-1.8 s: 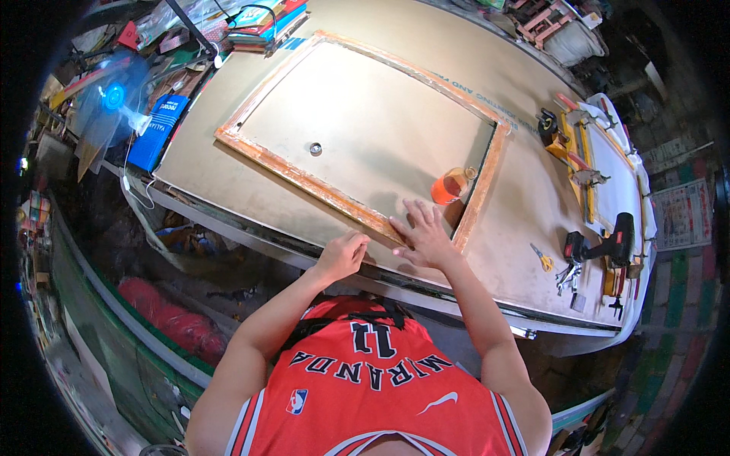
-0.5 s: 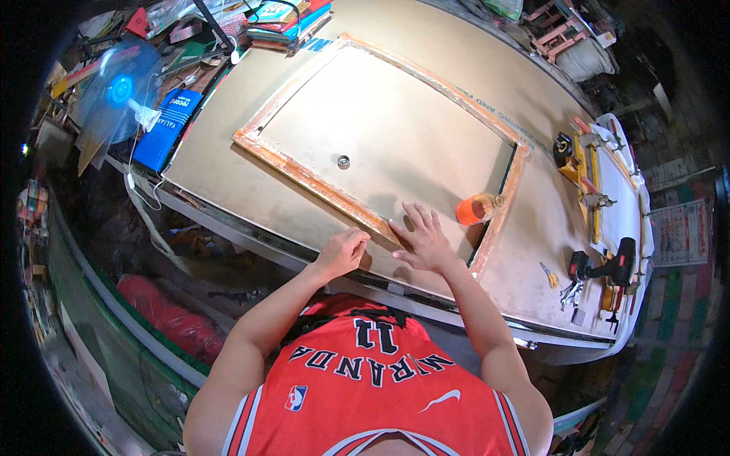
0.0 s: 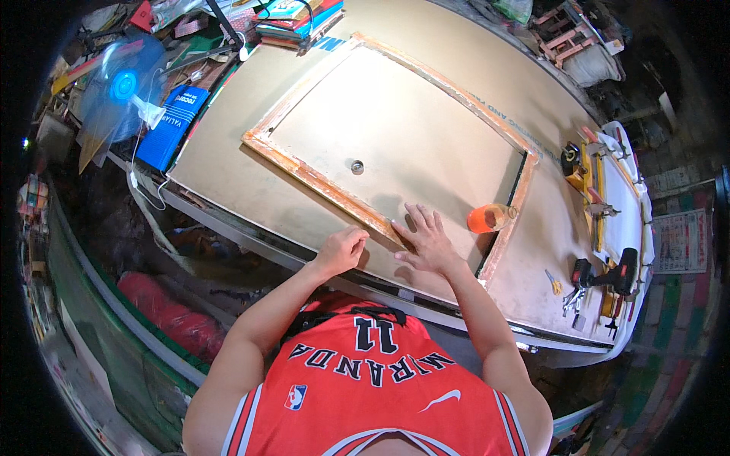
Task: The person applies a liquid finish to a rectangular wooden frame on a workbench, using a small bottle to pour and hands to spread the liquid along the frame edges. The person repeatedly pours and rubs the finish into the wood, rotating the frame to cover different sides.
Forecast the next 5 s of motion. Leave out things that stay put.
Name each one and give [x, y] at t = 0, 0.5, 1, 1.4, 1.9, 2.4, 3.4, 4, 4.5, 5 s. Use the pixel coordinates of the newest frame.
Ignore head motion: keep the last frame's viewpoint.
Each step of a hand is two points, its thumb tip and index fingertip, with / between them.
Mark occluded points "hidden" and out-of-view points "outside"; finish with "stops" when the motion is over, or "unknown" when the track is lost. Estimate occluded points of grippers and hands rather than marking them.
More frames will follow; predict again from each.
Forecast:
left hand: [362, 242]/[365, 237] [346, 234]/[348, 229] [334, 226]/[336, 221] [325, 221]/[327, 216] [315, 212]/[317, 205] [275, 180]/[266, 161] [262, 178]/[250, 156] [288, 193]/[289, 188] [292, 199]/[296, 195] [288, 209]/[291, 206]
right hand: [392, 263]/[388, 227] [381, 253]/[376, 216] unknown

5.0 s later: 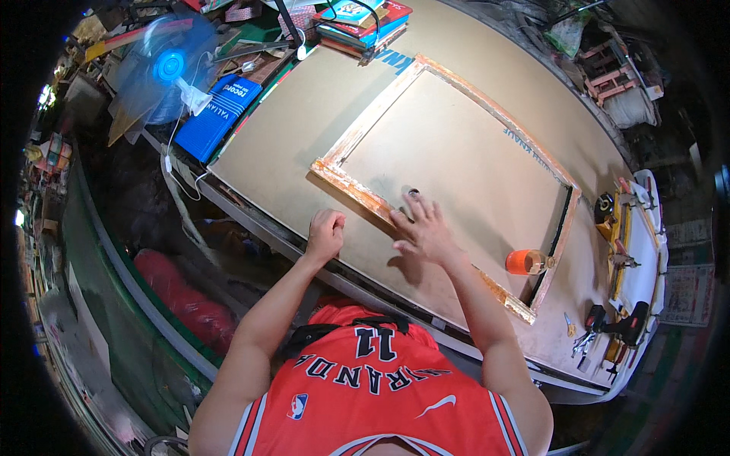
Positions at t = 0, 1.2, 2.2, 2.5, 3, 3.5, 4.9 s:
left hand: [336, 225]/[340, 222] [337, 217]/[343, 215] [332, 213]/[339, 212] [331, 213]/[338, 211] [328, 210]/[335, 208] [322, 207]/[329, 204] [317, 207]/[323, 204]
right hand: [393, 248]/[391, 215] [377, 239]/[380, 205] [367, 230]/[370, 197] [362, 232]/[363, 198] [359, 228]/[358, 194] [353, 223]/[353, 188] [334, 211]/[334, 175]

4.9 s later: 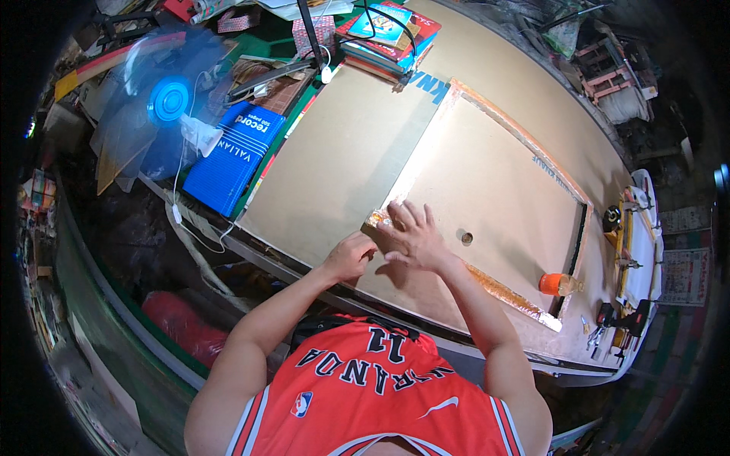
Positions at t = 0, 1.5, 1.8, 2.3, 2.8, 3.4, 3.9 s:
left hand: [366, 253]/[372, 251] [365, 254]/[372, 250] [365, 253]/[371, 251] [365, 254]/[370, 252] [363, 255]/[368, 253] [349, 242]/[354, 236] [344, 212]/[351, 205]

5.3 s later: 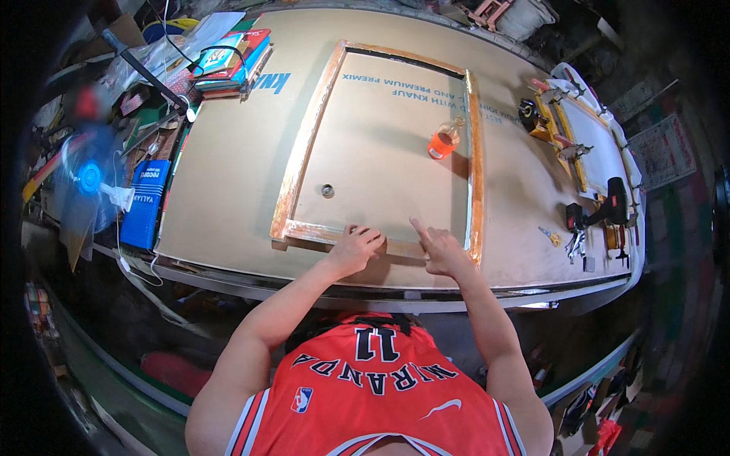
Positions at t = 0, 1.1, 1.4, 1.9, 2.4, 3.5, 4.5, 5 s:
rectangular wooden frame: [388, 146] [408, 160] [407, 151] stops
small glass bottle of orange liquid: [446, 139] [441, 148] [370, 183] [331, 199] [327, 200] [324, 209] [438, 224] [485, 237]
left hand: [374, 256]/[381, 241] [346, 253]/[348, 238] [302, 253]/[290, 233] [304, 260]/[293, 239] [318, 260]/[308, 241] [316, 268]/[310, 251] [382, 262]/[383, 246] [425, 264]/[431, 249]
right hand: [429, 258]/[414, 219] [427, 152]/[450, 130] [380, 200]/[366, 149] [353, 194]/[319, 172] [350, 189]/[312, 173] [346, 195]/[312, 178] [446, 218]/[419, 196] [487, 236]/[472, 210]

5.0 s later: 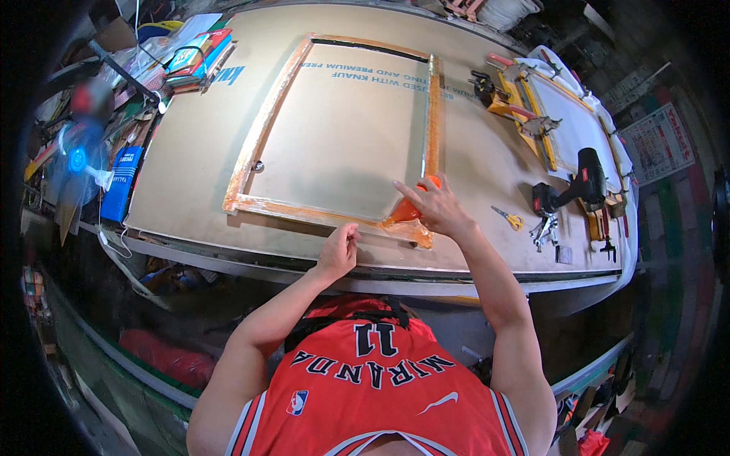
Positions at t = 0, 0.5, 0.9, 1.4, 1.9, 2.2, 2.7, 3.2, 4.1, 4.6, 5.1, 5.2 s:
small glass bottle of orange liquid: [407, 209] [454, 222] [430, 237] [359, 245] [328, 249] [306, 251] [288, 239] [296, 165] [333, 157] stops
left hand: [352, 241]/[355, 225] [372, 244]/[376, 232] [400, 274]/[399, 257] [373, 268]/[368, 237] [340, 273]/[338, 244] [312, 273]/[314, 243] [295, 261]/[298, 232] [308, 190]/[296, 159] [358, 233]/[358, 216] [364, 254]/[364, 241] [358, 255]/[357, 243] [352, 254]/[350, 243]
right hand: [423, 213]/[397, 182] [460, 236]/[459, 193] [427, 256]/[446, 199] [358, 258]/[376, 194] [329, 246]/[334, 208] [333, 245]/[340, 212] [328, 261]/[333, 222] [327, 261]/[338, 226] [421, 270]/[424, 232] [406, 270]/[413, 230] [362, 264]/[365, 222] [365, 264]/[367, 221]

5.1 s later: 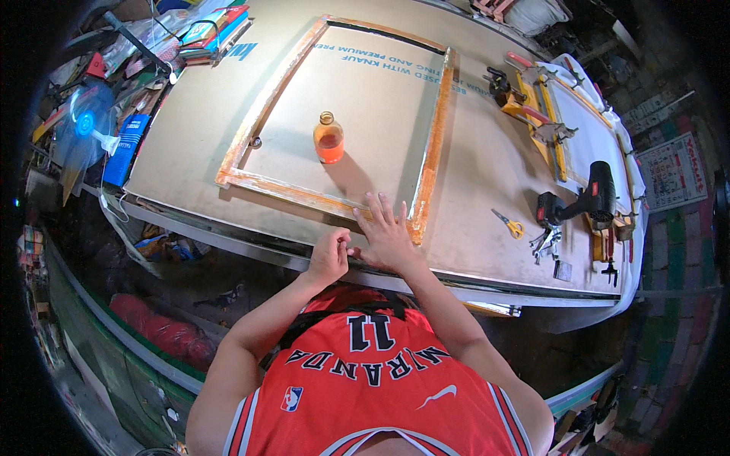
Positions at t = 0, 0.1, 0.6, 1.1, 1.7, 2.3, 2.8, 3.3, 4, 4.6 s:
left hand: [346, 243]/[346, 230] [340, 241]/[339, 229] [348, 246]/[351, 234] [355, 245]/[359, 233] [356, 244]/[359, 230] [346, 243]/[348, 231] [339, 244]/[340, 233] [336, 244]/[337, 232] [311, 234]/[310, 221] [317, 239]/[320, 229]
right hand: [349, 253]/[357, 209] [352, 252]/[360, 209] [399, 266]/[408, 227] [394, 259]/[400, 220] [389, 258]/[392, 219] [377, 255]/[377, 214] [387, 256]/[392, 215] [367, 255]/[379, 212] [336, 256]/[345, 219] [361, 257]/[392, 227]

